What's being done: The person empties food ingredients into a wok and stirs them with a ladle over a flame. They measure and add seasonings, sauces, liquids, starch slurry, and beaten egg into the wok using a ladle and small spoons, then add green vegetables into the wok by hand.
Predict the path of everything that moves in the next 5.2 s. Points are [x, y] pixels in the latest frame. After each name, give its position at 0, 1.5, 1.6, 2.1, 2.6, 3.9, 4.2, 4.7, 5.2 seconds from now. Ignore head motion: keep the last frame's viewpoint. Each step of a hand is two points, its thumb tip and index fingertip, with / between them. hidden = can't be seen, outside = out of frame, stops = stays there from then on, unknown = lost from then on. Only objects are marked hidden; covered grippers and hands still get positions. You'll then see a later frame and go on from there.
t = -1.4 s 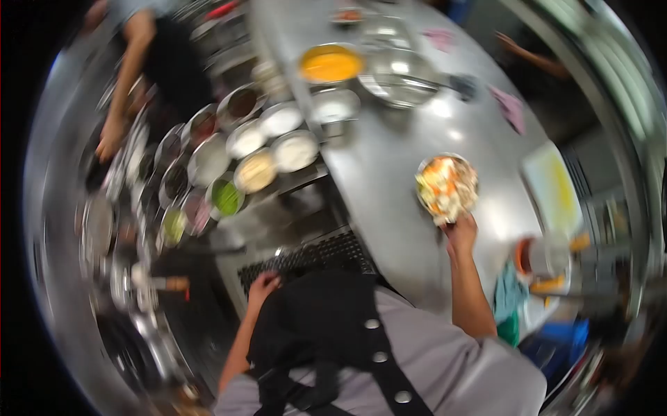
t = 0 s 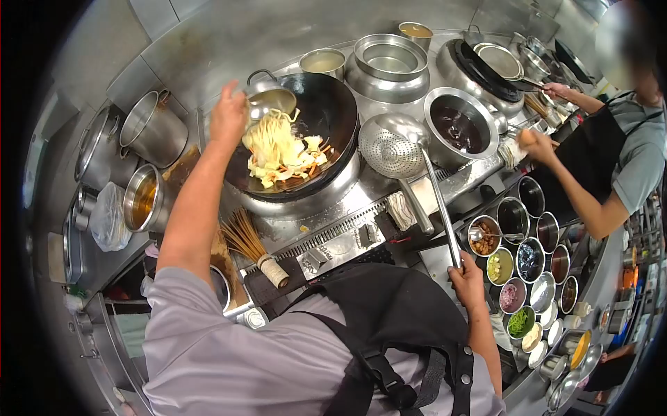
small steel bowl: [269, 106] outside stops
long steel ladle with wooden grip: [429, 172] [576, 341] [576, 340] [576, 272] [577, 256] outside [561, 403] [525, 293] [503, 281]
left hand: [240, 99]/[241, 98] [516, 395]/[514, 393] [505, 383]/[504, 379] [448, 340]/[446, 337] [453, 233]/[453, 231] [464, 305]/[458, 301] [429, 316]/[423, 309] [368, 344]/[364, 339] [319, 355]/[315, 354]
right hand: [451, 267]/[456, 252] [519, 403]/[526, 392] [526, 396]/[532, 384] [552, 309]/[551, 306] [560, 282]/[557, 281] outside outside [493, 378]/[503, 348] [499, 362]/[493, 335]

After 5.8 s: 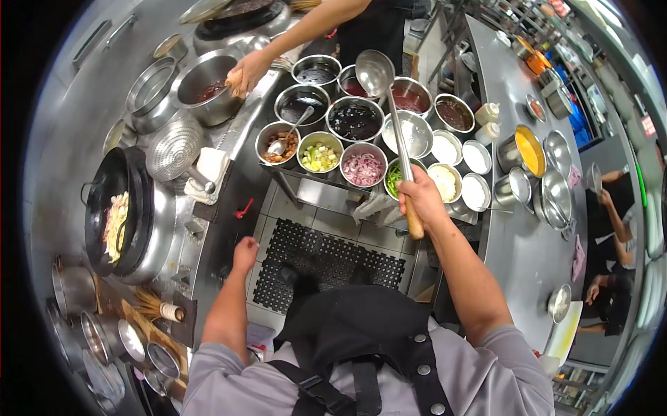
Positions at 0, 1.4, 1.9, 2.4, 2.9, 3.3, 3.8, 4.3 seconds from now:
long steel ladle with wooden grip: [394, 116] [280, 141] [113, 229] [126, 247] [126, 242] [126, 244] [129, 240] [145, 238]
black wok with loop handles: [110, 213] [110, 213] [120, 244] [122, 248] [120, 246] [120, 245] [115, 243] [114, 252]
left hand: [257, 242]/[254, 239] [288, 283]/[284, 273] [135, 268]/[125, 263] [151, 275]/[156, 286] [140, 268]/[144, 280] [137, 262]/[142, 276] [138, 264]/[143, 279] [144, 273]/[138, 271]
right hand: [398, 181]/[397, 170] [365, 225]/[333, 201] [181, 292]/[169, 255] [173, 253]/[157, 236] [168, 238]/[152, 224] [169, 226]/[152, 216] [174, 219]/[159, 207] [213, 268]/[192, 249]

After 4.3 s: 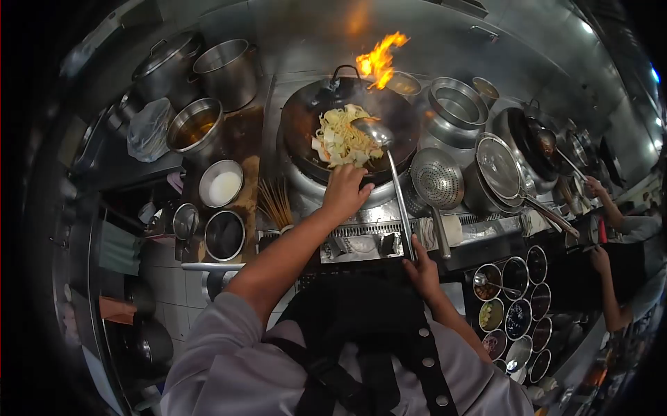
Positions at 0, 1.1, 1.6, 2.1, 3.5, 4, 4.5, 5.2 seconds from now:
long steel ladle with wooden grip: [394, 172] [218, 66] [228, 40] [338, 120] [226, 43] [332, 124] [381, 180] [412, 158]
black wok with loop handles: [349, 125] [331, 126] [331, 126] [331, 126] [331, 126] [331, 126] [331, 126] [357, 120]
left hand: [369, 188]/[364, 177] [232, 357]/[227, 355] [245, 361]/[242, 360] [232, 342]/[226, 339] unknown
right hand: [406, 260]/[415, 234] [217, 63]/[218, 63] [249, 22]/[249, 25] [350, 132]/[347, 135] [243, 25]/[243, 28] [343, 129]/[344, 126] [398, 272]/[405, 246] [450, 207]/[446, 183]

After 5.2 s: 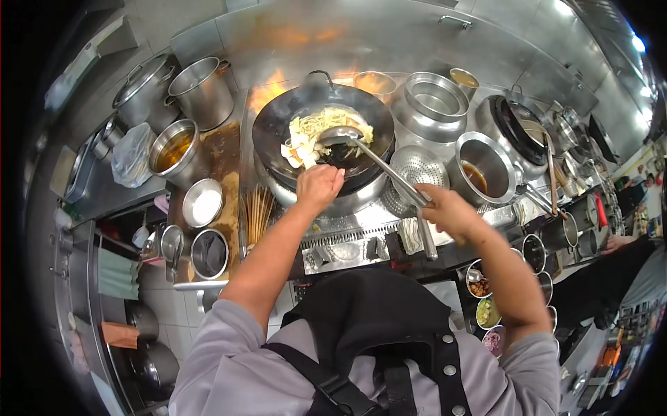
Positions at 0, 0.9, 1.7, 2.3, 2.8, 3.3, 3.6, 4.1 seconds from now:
long steel ladle with wooden grip: [379, 163] [323, 145] [397, 149] [555, 264] [556, 272] [562, 273] [553, 257] [431, 154]
black wok with loop handles: [323, 130] [310, 118] [329, 109] [356, 99] [355, 95] [353, 101] [348, 108] [319, 122]
left hand: [342, 168]/[332, 177] [332, 166]/[320, 172] [339, 155]/[335, 156] [348, 137]/[337, 145] [346, 133]/[335, 139] [343, 136]/[332, 143] [340, 143]/[331, 151] [335, 167]/[321, 175]
right hand: [426, 211]/[420, 185] [348, 204]/[354, 182] [397, 227]/[410, 204] [523, 300]/[528, 290] [530, 309]/[532, 299] [538, 310]/[540, 298] [528, 299]/[530, 286] [430, 245]/[430, 224]

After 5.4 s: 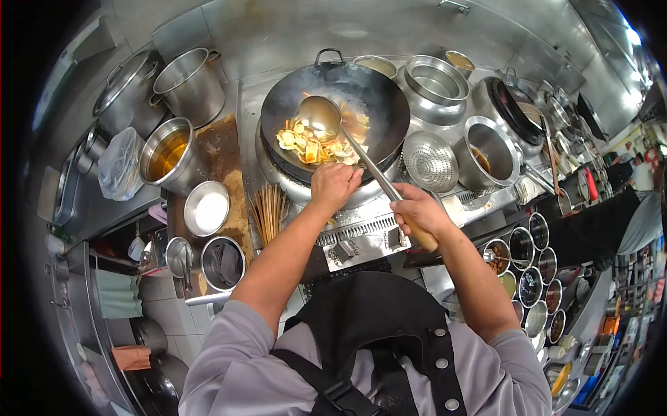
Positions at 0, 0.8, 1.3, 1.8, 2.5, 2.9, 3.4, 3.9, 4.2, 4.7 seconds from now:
long steel ladle with wooden grip: [363, 156] [502, 186] [553, 254] [543, 267] [544, 270] [553, 272] [546, 268] [549, 267] stops
black wok with loop handles: [335, 116] [359, 104] [382, 99] [386, 96] [388, 96] [385, 97] stops
left hand: [362, 170]/[348, 178] [365, 148]/[350, 157] [371, 135]/[358, 144] [373, 132]/[358, 140] [376, 133]/[361, 141] [374, 134]/[359, 141] stops
right hand: [394, 204]/[387, 188] [494, 244]/[500, 222] [521, 307]/[530, 296] [516, 312]/[521, 302] [519, 313]/[524, 305] [532, 316]/[535, 306] [525, 312]/[528, 304] [528, 312]/[531, 303] stops

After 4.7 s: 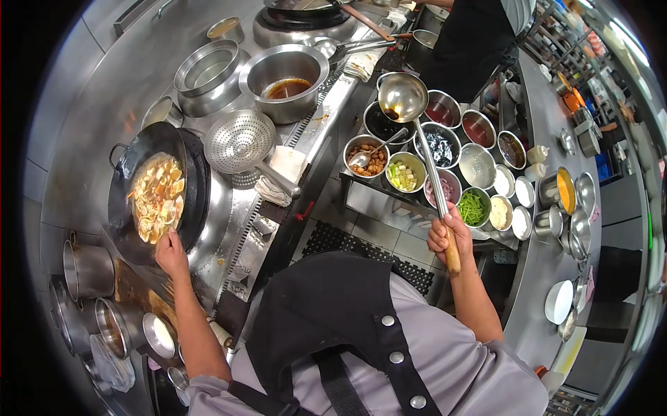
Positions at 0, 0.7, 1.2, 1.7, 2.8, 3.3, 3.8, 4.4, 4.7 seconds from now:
long steel ladle with wooden grip: [424, 147] [421, 157] [425, 159] [434, 151] [429, 150] [419, 152] [233, 203] [208, 221] [322, 146]
black wok with loop handles: [151, 192] [151, 192] [152, 192] [150, 194] [151, 194] [151, 198] [148, 243] [143, 231] [148, 198]
left hand: [171, 226]/[172, 239] [171, 226]/[172, 237] [171, 225]/[173, 239] [171, 226]/[172, 238] [171, 227]/[173, 239] [173, 234]/[175, 245] [183, 259]/[185, 272] [180, 249]/[182, 260] [173, 230]/[175, 241]
right hand: [447, 213]/[444, 199] [436, 222]/[436, 207] [445, 221]/[442, 208] [457, 218]/[453, 205] [451, 217]/[447, 204] [455, 220]/[448, 206] [331, 249]/[298, 240] [284, 251]/[255, 247] [392, 219]/[374, 198]

